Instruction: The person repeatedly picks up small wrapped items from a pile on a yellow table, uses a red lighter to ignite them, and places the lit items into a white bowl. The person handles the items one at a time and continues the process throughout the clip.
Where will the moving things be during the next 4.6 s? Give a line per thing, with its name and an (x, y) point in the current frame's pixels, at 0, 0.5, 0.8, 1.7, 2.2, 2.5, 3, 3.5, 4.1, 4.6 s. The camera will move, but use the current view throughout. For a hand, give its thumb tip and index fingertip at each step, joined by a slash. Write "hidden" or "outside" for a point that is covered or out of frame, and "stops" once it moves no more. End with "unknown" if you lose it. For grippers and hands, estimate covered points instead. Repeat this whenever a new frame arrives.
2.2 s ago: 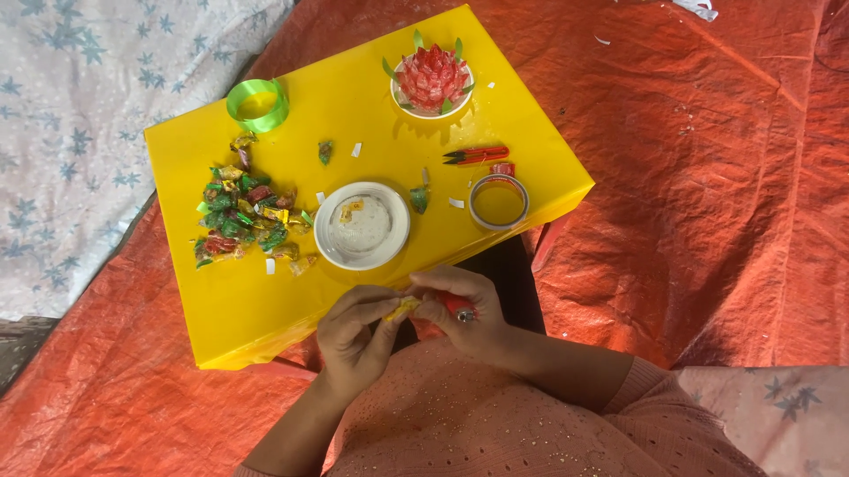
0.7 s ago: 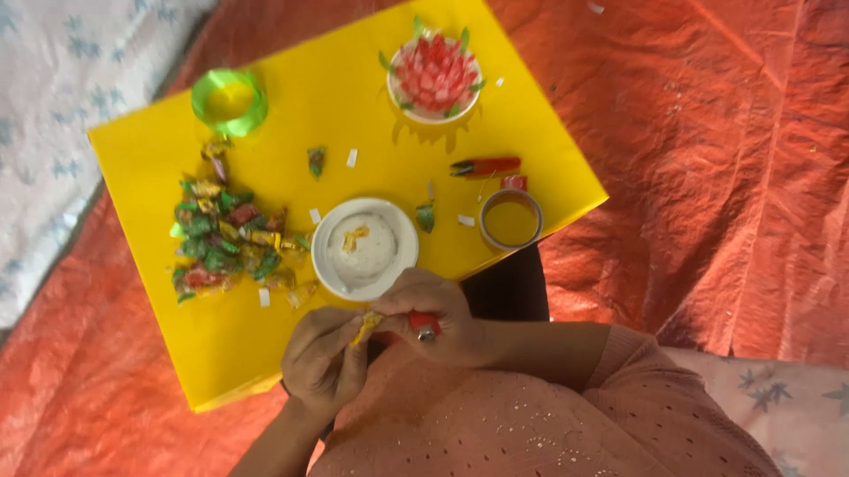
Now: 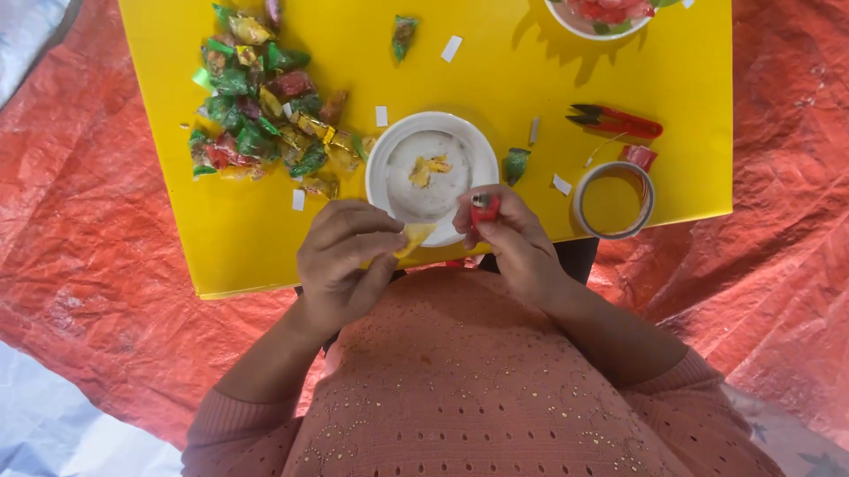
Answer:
red lighter: (484, 208) (474, 264) (481, 268) (471, 238) (460, 240) (452, 254) (451, 250) (450, 241) (449, 274) (449, 276)
yellow wrapped candy: (413, 238) (444, 270) (442, 278) (419, 269) (425, 261) (434, 287) (430, 287) (422, 280) (435, 293) (437, 294)
left hand: (399, 240)/(406, 241) (427, 265)/(433, 267) (430, 277)/(428, 273) (407, 264)/(409, 260) (415, 263)/(413, 258) (419, 281)/(425, 284) (414, 285)/(420, 285) (405, 278)/(407, 276) (422, 287)/(425, 290) (419, 286)/(428, 291)
right hand: (482, 223)/(462, 207) (472, 238)/(461, 264) (462, 246)/(453, 274) (462, 251)/(449, 226) (467, 236)/(440, 212) (461, 253)/(426, 239) (457, 251)/(436, 232) (446, 254)/(426, 225) (449, 260)/(444, 286) (456, 259)/(446, 291)

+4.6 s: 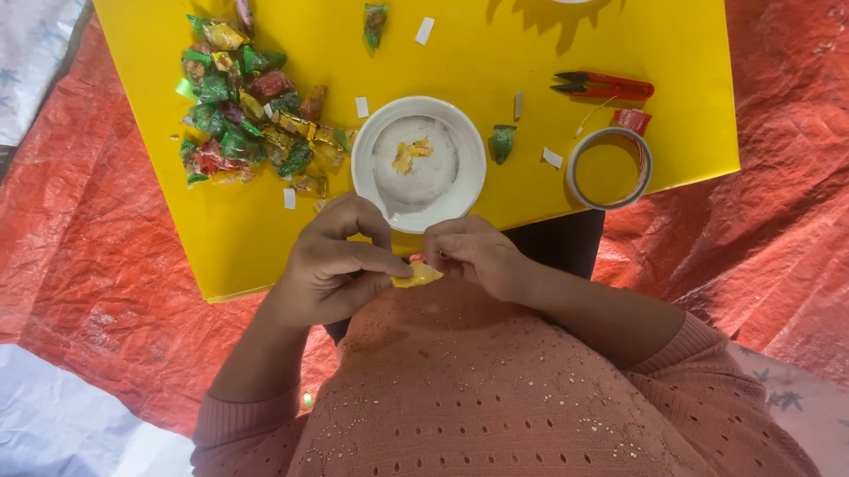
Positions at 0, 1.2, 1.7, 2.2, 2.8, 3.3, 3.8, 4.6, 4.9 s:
red lighter: (438, 260) (446, 259) (444, 260) (470, 209) (454, 177) (467, 167) (448, 167) (451, 174) (456, 166)
yellow wrapped candy: (418, 276) (424, 270) (422, 269) (405, 229) (423, 173) (424, 176) (410, 174) (409, 169) (410, 165)
left hand: (400, 270)/(407, 274) (407, 265)/(410, 269) (415, 263)/(412, 266) (400, 232)/(400, 228) (410, 170)/(415, 168) (377, 166)/(394, 151) (384, 167)/(416, 142) (404, 174)/(421, 142) (403, 173)/(411, 141)
right hand: (443, 242)/(437, 275) (441, 232)/(459, 263) (448, 231)/(467, 265) (478, 200)/(451, 201) (431, 176)/(419, 162) (434, 169)/(429, 165) (419, 164)/(417, 161) (420, 163)/(419, 153) (423, 163)/(425, 146)

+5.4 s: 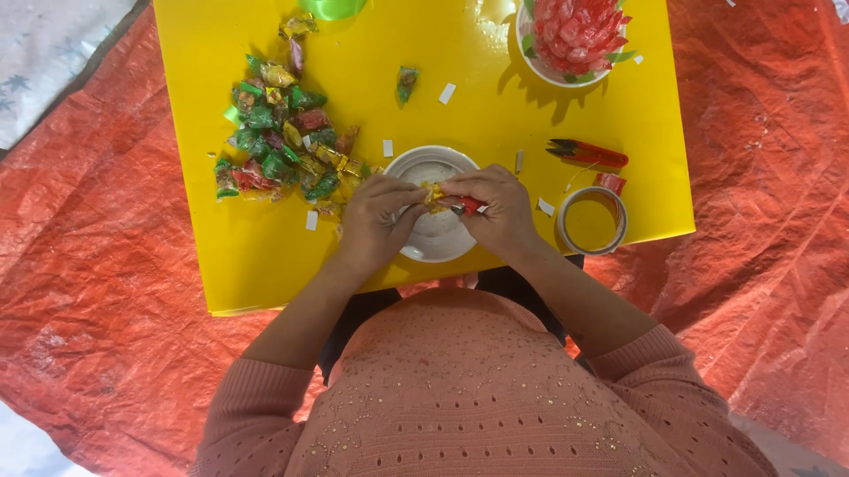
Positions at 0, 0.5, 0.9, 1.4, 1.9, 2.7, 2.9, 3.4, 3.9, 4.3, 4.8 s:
red lighter: (468, 205) (467, 209) (486, 202) (478, 206) (468, 218) (469, 212) (468, 216) (476, 215) (482, 207) (478, 210) (547, 196)
right hand: (446, 198)/(441, 187) (445, 202)/(440, 190) (458, 199)/(455, 178) (450, 202)/(448, 178) (442, 207)/(437, 194) (438, 208)/(443, 177) (438, 208)/(442, 177) (442, 210)/(451, 172) (449, 200)/(448, 178) (447, 201)/(446, 182) (505, 180)/(513, 161)

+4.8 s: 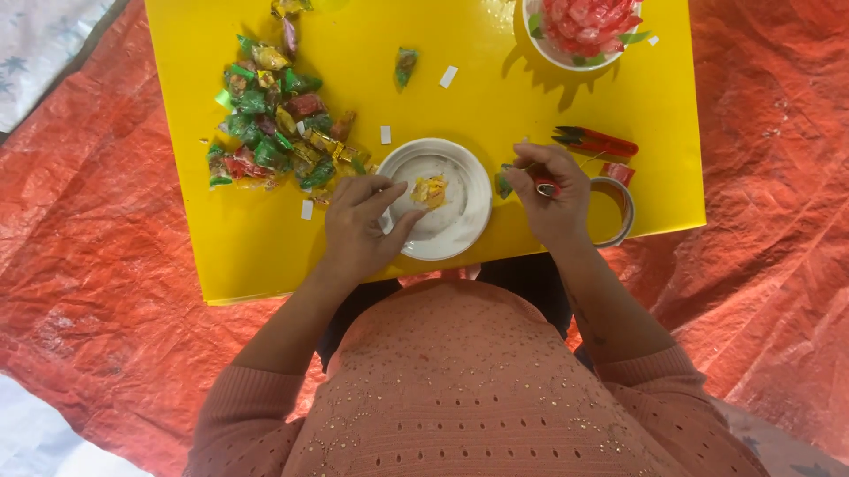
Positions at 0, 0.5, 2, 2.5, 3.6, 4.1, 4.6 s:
red lighter: (548, 188) (535, 186) (471, 119) (470, 124) (470, 124) (470, 124) hidden
yellow wrapped candy: (430, 193) (430, 193) (430, 193) (430, 193) (430, 193) (430, 193) (486, 151)
cluster of yellow candies: (427, 191) (427, 191) (427, 191) (427, 191) (427, 191) (427, 191) (482, 147)
white bowl: (431, 199) (431, 199) (431, 199) (431, 199) (432, 204) (441, 194) (482, 157)
left hand: (418, 207)/(406, 183) (369, 194)/(369, 214) (347, 188)/(348, 225) (352, 189)/(352, 226) (380, 198)/(371, 180) (381, 188)/(379, 168) (402, 188)/(394, 154)
right hand: (504, 170)/(514, 150) (496, 169)/(511, 162) (478, 121)/(488, 96) (530, 138)/(531, 128) (475, 179)/(475, 154) (487, 164)/(490, 154) (533, 133)/(533, 132)

